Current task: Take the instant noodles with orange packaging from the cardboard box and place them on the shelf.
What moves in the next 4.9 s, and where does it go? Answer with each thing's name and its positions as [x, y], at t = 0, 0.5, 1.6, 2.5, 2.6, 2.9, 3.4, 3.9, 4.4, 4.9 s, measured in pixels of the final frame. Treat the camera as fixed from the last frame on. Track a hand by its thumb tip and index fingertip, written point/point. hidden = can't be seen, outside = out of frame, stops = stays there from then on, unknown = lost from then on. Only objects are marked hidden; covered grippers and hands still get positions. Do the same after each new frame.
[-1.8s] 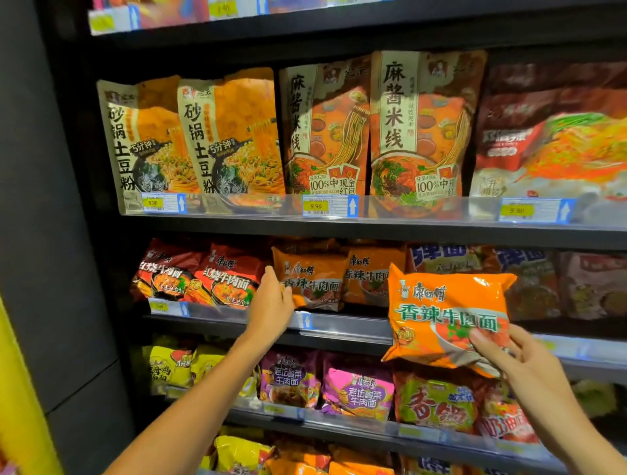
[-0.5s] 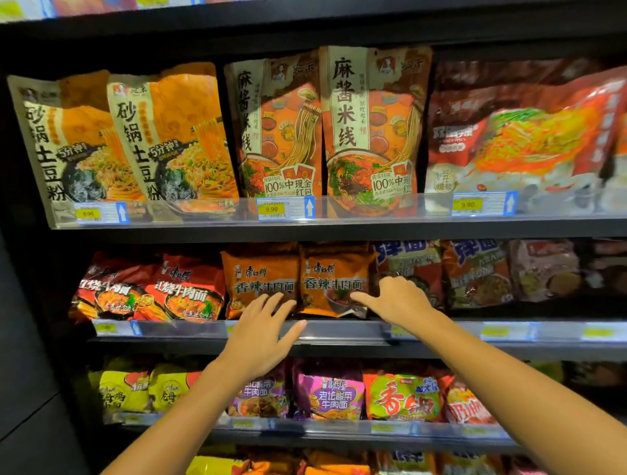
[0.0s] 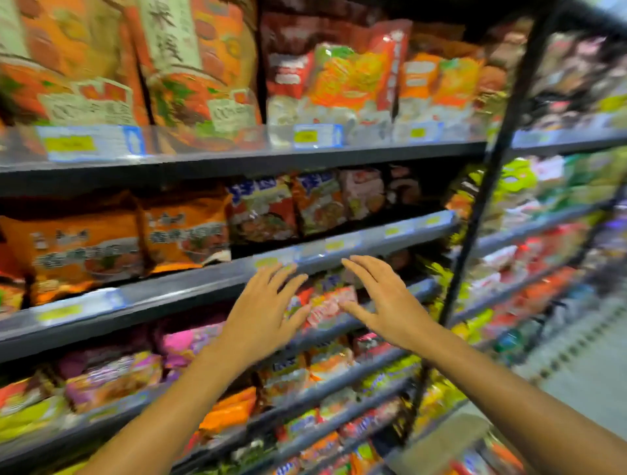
left hand: [309, 306]/[300, 282] [485, 411]/[453, 383] [557, 453]/[529, 434] [498, 473]/[486, 473] outside outside outside outside outside outside
right hand: [340, 301]/[346, 261] [577, 430]/[553, 379] outside [538, 468]/[525, 457] outside/[519, 470] outside outside outside outside outside

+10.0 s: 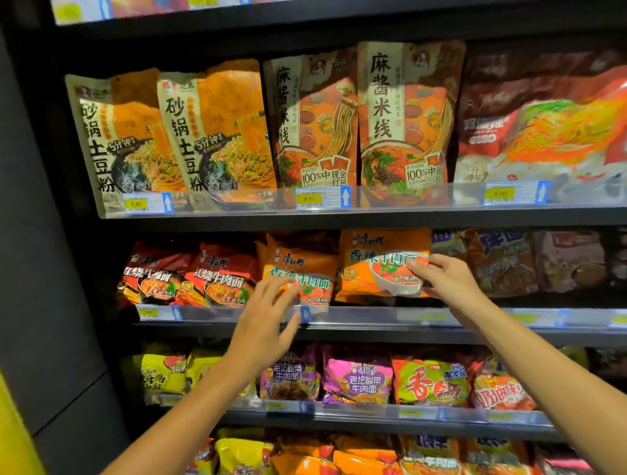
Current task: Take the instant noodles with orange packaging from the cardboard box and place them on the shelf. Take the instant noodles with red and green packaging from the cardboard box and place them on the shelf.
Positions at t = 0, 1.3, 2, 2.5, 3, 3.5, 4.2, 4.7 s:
orange instant noodle packet: [384, 263] [366, 280] stops
left hand: [299, 312]/[302, 288] [433, 439]/[429, 397] outside outside outside outside outside outside
right hand: [408, 263]/[408, 263] [510, 416]/[519, 374] unknown

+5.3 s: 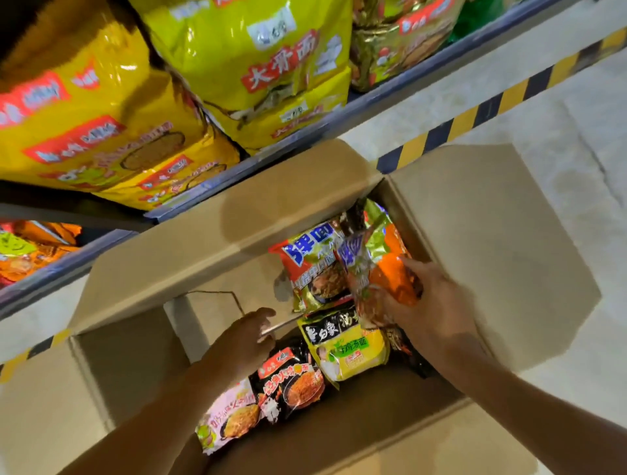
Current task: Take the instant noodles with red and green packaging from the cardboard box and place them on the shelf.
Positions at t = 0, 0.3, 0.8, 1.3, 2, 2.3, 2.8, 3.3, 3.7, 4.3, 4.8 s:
red and green instant noodle packet: [313, 264] [316, 262] [321, 255] [305, 280] hidden hidden hidden hidden hidden hidden hidden
orange and green instant noodle packet: [377, 266] [387, 281] [390, 288] [387, 292] hidden hidden hidden hidden hidden hidden hidden
left hand: [273, 333]/[276, 312] [321, 288]/[303, 282] [336, 265]/[308, 271] [302, 295]/[283, 293] unknown
right hand: [377, 288]/[396, 260] [386, 301]/[396, 280] [393, 317]/[404, 284] [394, 323]/[410, 298] unknown

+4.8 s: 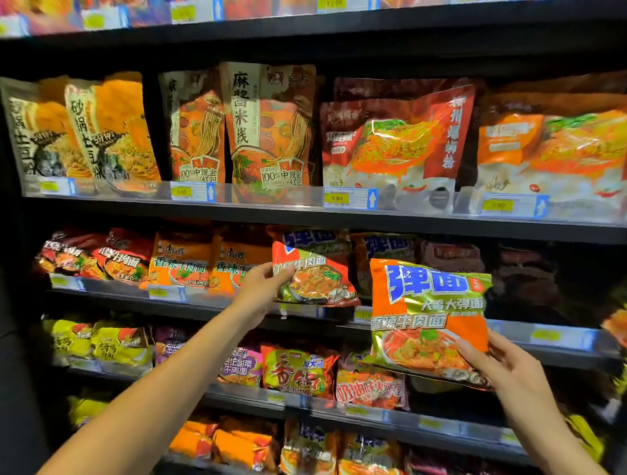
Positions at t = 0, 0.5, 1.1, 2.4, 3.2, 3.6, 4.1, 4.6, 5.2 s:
red and green instant noodle packet: [313, 267] [328, 266] [321, 267] [321, 267] hidden hidden hidden hidden hidden
orange and green instant noodle packet: [429, 322] [433, 307] [401, 265] [386, 279] hidden hidden hidden hidden hidden
left hand: [294, 267]/[294, 275] [302, 275]/[298, 276] [337, 308]/[336, 284] [411, 459]/[417, 419] unknown
right hand: [458, 345]/[459, 327] [459, 330]/[461, 312] [422, 270]/[432, 280] outside/[537, 444] unknown

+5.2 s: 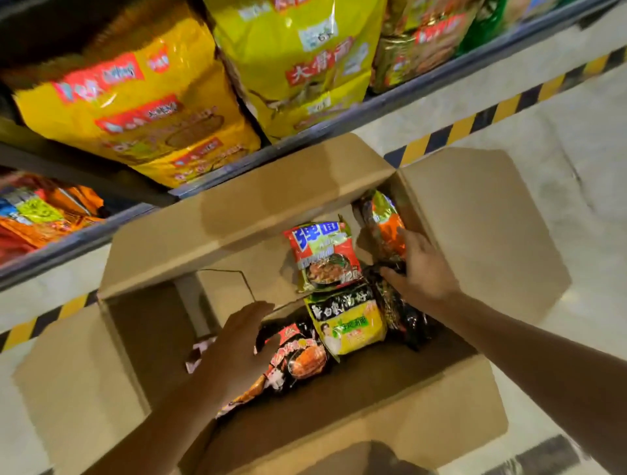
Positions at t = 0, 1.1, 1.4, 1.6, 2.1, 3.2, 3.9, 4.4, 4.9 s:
red and green instant noodle packet: [324, 254] [324, 256] [325, 252] [333, 244] [339, 242] [285, 283] hidden hidden hidden
orange and green instant noodle packet: [384, 224] [394, 250] [392, 254] [401, 250] [398, 263] [444, 294] hidden hidden hidden
left hand: [283, 335]/[275, 309] [312, 276]/[300, 266] [318, 267]/[313, 266] [332, 256]/[320, 257] [331, 259]/[323, 255] [282, 298]/[260, 287] unknown
right hand: [385, 270]/[402, 229] [400, 267]/[414, 243] [399, 272]/[412, 247] [409, 267]/[424, 241] [408, 281]/[419, 255] [467, 328]/[491, 321] unknown

